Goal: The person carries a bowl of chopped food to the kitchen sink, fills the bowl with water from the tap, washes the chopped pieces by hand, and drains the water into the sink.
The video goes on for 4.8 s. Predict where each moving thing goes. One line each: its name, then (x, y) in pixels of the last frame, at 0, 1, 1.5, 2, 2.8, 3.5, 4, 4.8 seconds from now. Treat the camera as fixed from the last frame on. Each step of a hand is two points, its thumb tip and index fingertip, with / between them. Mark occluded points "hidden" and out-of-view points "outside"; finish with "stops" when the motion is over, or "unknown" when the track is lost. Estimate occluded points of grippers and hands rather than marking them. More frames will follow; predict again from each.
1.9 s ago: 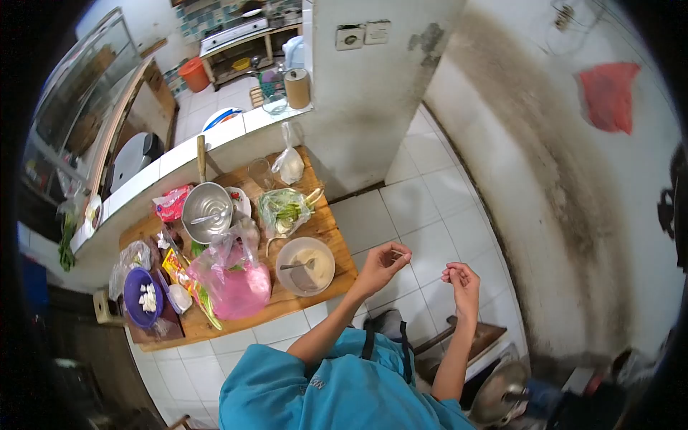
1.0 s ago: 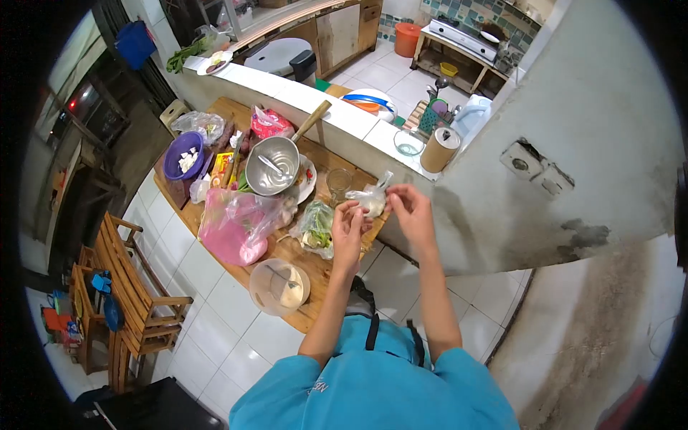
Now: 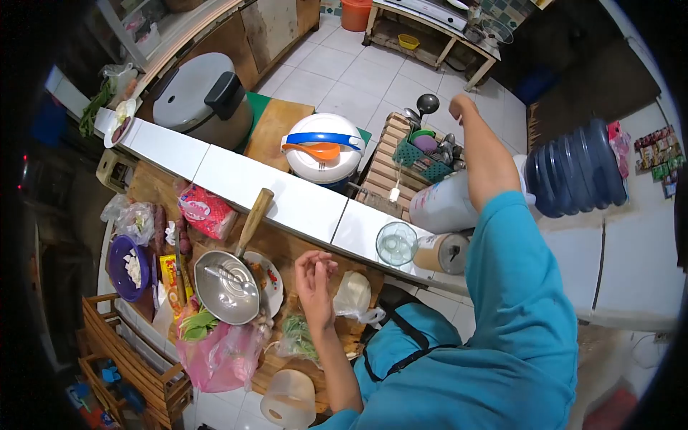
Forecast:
metal spoon: hidden (442, 65) outside outside outside (127, 356) (130, 310) (127, 288)
left hand: (320, 263)/(317, 253) (330, 278)/(329, 266) (285, 425)/(263, 405) outside outside (110, 366)/(115, 364) (112, 309)/(111, 292) (110, 283)/(110, 270)
right hand: (455, 113)/(455, 114) (457, 38)/(458, 42) (182, 381)/(182, 355) outside outside (132, 367)/(136, 368) (131, 320)/(135, 320) (127, 297)/(128, 295)

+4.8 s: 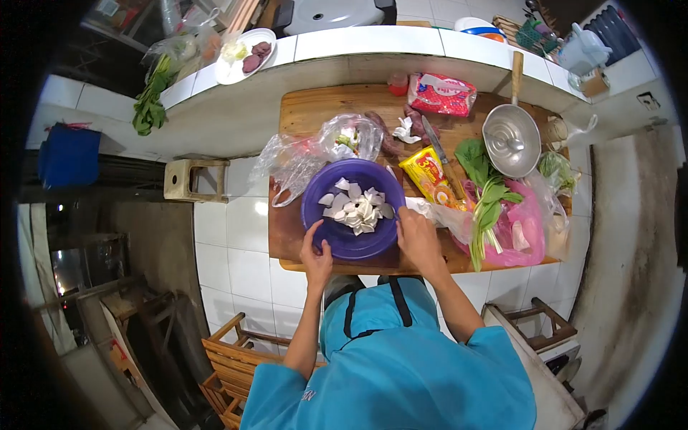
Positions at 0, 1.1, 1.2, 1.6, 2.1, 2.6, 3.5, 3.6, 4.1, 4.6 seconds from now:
metal spoon: (391, 214) (285, 251) (284, 256) (289, 272) (275, 278) (275, 273) (277, 267) stops
purple bowl of chopped white pieces: (354, 209) (265, 228) (268, 231) (274, 243) (265, 248) (270, 248) (279, 253) stops
knife with a pale metal handle: hidden (399, 197) (398, 198) (401, 198) (373, 217) (369, 209) stops
left hand: (326, 244)/(321, 223) (253, 263)/(243, 251) (257, 265)/(246, 253) (265, 278)/(252, 266) (252, 279)/(243, 267) (256, 272)/(250, 261) (238, 276)/(238, 270) (222, 292)/(228, 286) (350, 320)/(355, 308) (328, 305)/(335, 301)
right hand: (400, 223)/(404, 218) (401, 239)/(407, 232) (402, 235)/(411, 232) (402, 233)/(411, 232) (368, 249)/(378, 246) (376, 258)/(387, 253) (366, 316)/(366, 309) (359, 331)/(357, 323) (389, 309)/(390, 299) (378, 316)/(383, 313)

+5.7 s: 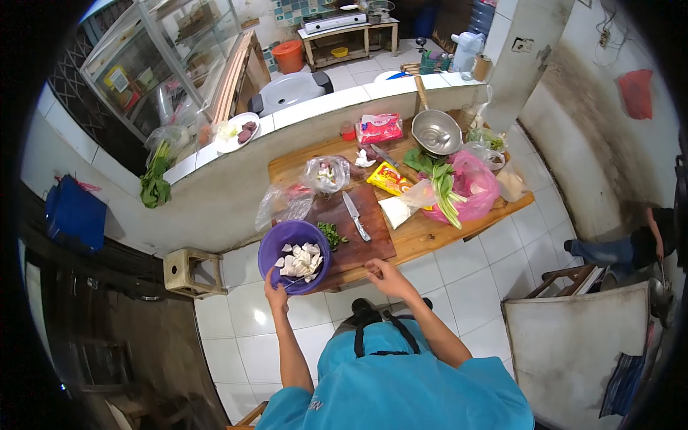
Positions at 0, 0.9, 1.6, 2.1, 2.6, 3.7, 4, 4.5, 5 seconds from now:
metal spoon: (298, 281) (411, 242) (474, 248) (508, 252) (504, 231) (483, 253) (484, 239) (409, 219) (396, 226)
purple bowl of chopped white pieces: (295, 257) (406, 221) (451, 217) (478, 217) (471, 223) (459, 251) (447, 255) (391, 232) (384, 238)
left hand: (280, 286)/(273, 267) (366, 241)/(374, 218) (414, 227)/(425, 211) (443, 226)/(456, 212) (436, 229)/(447, 215) (430, 258)/(435, 245) (421, 272)/(422, 257) (372, 260)/(367, 244) (366, 263)/(359, 252)
right hand: (367, 275)/(367, 267) (392, 261)/(391, 250) (471, 265)/(469, 267) (523, 275)/(523, 271) (514, 254)/(514, 247) (487, 272)/(485, 261) (495, 262)/(499, 255) (465, 206)/(465, 202) (443, 205)/(446, 201)

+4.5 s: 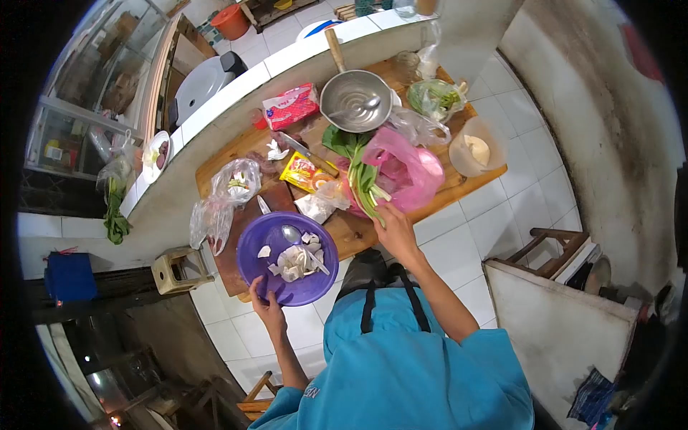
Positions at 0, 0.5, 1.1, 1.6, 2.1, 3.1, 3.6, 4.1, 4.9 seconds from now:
metal spoon: (302, 245) (305, 243) (285, 235) stops
purple bowl of chopped white pieces: (287, 259) (295, 254) (276, 248) stops
clear plastic bag of flour: (321, 203) (321, 203) (321, 203) (321, 203) (317, 208) (290, 192) (311, 202) (311, 245) (310, 237)
bunch of leafy greens with pale stalks: (360, 170) (357, 163) (355, 159) (341, 168) stops
left hand: (271, 291)/(262, 278) (278, 283)/(271, 272) (269, 278)/(259, 266) (267, 278)/(255, 268) (253, 280)/(238, 276) (270, 193)/(295, 173) (303, 212)/(317, 207) (284, 247)/(299, 234) (302, 238)/(314, 242)
right hand: (376, 218)/(378, 211) (362, 204)/(367, 198) (364, 205)/(370, 198) (343, 207)/(349, 185) (319, 207)/(319, 200) (337, 199)/(339, 193) (343, 204)/(332, 202) (327, 234)/(323, 233) (343, 273)/(330, 233)

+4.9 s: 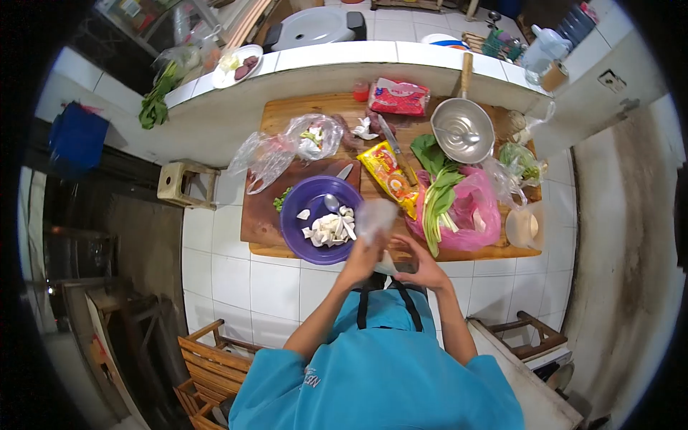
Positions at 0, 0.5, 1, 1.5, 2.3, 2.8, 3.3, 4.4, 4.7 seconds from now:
clear plastic bag of flour: (376, 231) (400, 216) (388, 200) (391, 186) stops
long purple sweet potato: (346, 131) (346, 131) (346, 131) (346, 131) (357, 116) (408, 121) (403, 128) stops
left hand: (379, 231)/(384, 239) (382, 244)/(368, 202) (310, 247)/(302, 229) (344, 227)/(343, 215) (330, 242)/(327, 235) (334, 238)/(333, 230) (321, 252)/(319, 245) (321, 242)/(319, 239) (327, 236)/(324, 232)
right hand: (393, 279)/(396, 237) (383, 250)/(387, 231) (388, 199)/(395, 190) (413, 154)/(416, 145) (358, 119)/(366, 129) (408, 132)/(414, 134) (406, 146)/(411, 147) (397, 159)/(405, 153) (397, 165)/(403, 152)

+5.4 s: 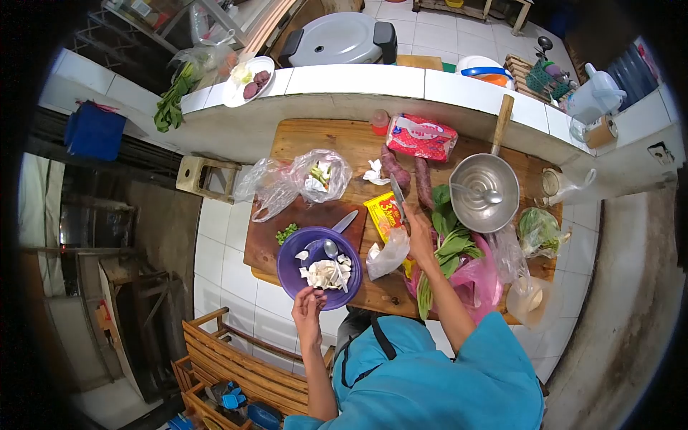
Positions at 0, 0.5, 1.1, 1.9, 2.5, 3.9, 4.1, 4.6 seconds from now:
left hand: (312, 295)/(312, 288) (314, 295)/(310, 285) (266, 267)/(264, 257) (286, 164)/(286, 161) (275, 166)/(285, 150) (166, 243)/(172, 236) (158, 223)/(163, 216) (163, 133)/(168, 127)
right hand: (404, 227)/(406, 201) (393, 231)/(397, 203) (398, 215)/(400, 196) (337, 167)/(350, 164) (332, 161)/(344, 158) (190, 214)/(197, 213) (186, 196)/(191, 196) (197, 90)/(204, 83)

